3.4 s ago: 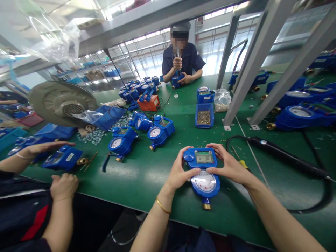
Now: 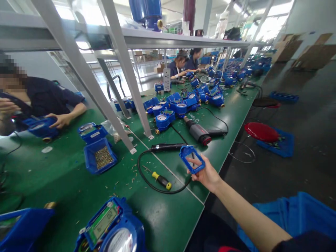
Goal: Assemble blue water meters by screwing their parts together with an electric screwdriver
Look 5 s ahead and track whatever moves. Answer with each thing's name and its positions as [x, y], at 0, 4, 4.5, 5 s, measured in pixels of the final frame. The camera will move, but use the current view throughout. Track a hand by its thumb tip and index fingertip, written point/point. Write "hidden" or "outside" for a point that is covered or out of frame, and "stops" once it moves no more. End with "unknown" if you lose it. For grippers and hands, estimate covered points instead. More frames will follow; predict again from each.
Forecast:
blue water meter: [111, 232] outside [121, 249] [117, 247]
blue display cover with window: [192, 160] hidden [116, 162] [82, 175]

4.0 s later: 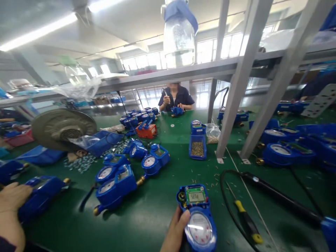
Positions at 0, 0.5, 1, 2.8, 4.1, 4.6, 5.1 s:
blue water meter: [197, 217] [197, 215] [196, 210] [223, 219] [222, 219] [222, 218] [219, 216]
blue display cover with window: hidden [204, 153] [180, 145] [182, 143] stops
black corded electric screwdriver: [281, 198] [281, 198] [281, 198] [211, 161] [206, 157] [220, 158] [269, 185]
left hand: [187, 209]/[190, 200] [186, 212]/[190, 201] [187, 215]/[193, 200] [217, 211]/[208, 199] [217, 214]/[209, 198] [215, 211]/[209, 199] [213, 207]/[209, 198]

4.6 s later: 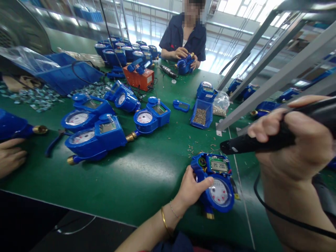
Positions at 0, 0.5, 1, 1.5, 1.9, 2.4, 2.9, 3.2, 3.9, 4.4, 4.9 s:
blue water meter: [215, 183] [214, 182] [214, 182] [214, 182] [213, 182] [183, 174] [197, 171] [197, 172] [203, 178] [206, 177] [205, 173]
black corded electric screwdriver: [276, 134] outside outside outside [316, 155] [266, 162] [273, 173] stops
left hand: [213, 178]/[202, 165] [213, 175]/[203, 164] [214, 176]/[203, 164] [213, 176]/[203, 165] [212, 176]/[202, 165] [178, 173]/[176, 166] [206, 197]/[193, 182] [189, 191]/[179, 149] [205, 198]/[195, 155] [206, 198]/[192, 154] [204, 188]/[191, 151]
right hand: [285, 119]/[301, 109] outside [321, 163]/outside outside [292, 143]/[304, 146] [244, 151]/[255, 150] [191, 168]/[203, 152] [192, 170]/[200, 154] [193, 179]/[194, 158] [211, 165]/[206, 152] [219, 165]/[210, 156]

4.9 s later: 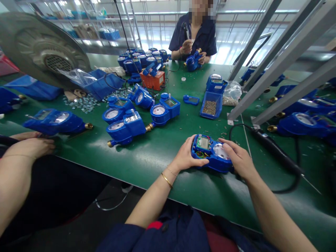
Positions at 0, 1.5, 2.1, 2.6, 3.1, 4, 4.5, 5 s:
blue water meter: [212, 153] [215, 157] [212, 153] [215, 158] [220, 151] [218, 148] stops
yellow and black screwdriver: [242, 165] [242, 165] [242, 165] [288, 155] [273, 186] [258, 184] [262, 181] [267, 165]
left hand: [210, 163]/[199, 135] [209, 176]/[198, 138] [210, 170]/[194, 137] [211, 184]/[199, 139] [223, 174]/[203, 139] [220, 169]/[203, 140] [217, 165]/[201, 139] [214, 167]/[202, 136]
right hand: [224, 144]/[218, 141] [212, 173]/[206, 165] [264, 157]/[263, 153] [281, 149]/[273, 150] [273, 193]/[258, 174] [258, 189]/[255, 180] [272, 187]/[258, 179] [263, 163]/[265, 160]

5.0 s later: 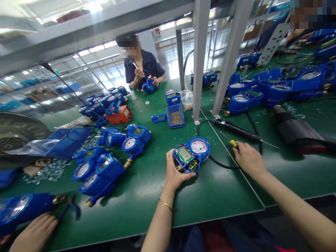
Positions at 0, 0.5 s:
left hand: [196, 174]/[177, 150] [184, 172]/[172, 150]
right hand: [234, 147]/[236, 143] [204, 142]/[197, 141]

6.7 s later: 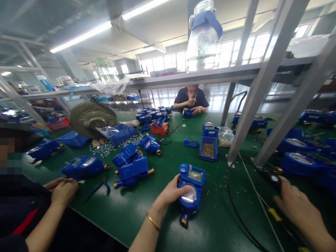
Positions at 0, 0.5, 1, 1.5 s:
black corded electric screwdriver: [281, 188] [260, 178] [235, 167] [207, 154]
blue water meter: [191, 189] [217, 208] [230, 220] [228, 218]
left hand: [192, 187]/[186, 176] [217, 208]/[202, 185] [225, 203]/[215, 186] [222, 204]/[216, 194]

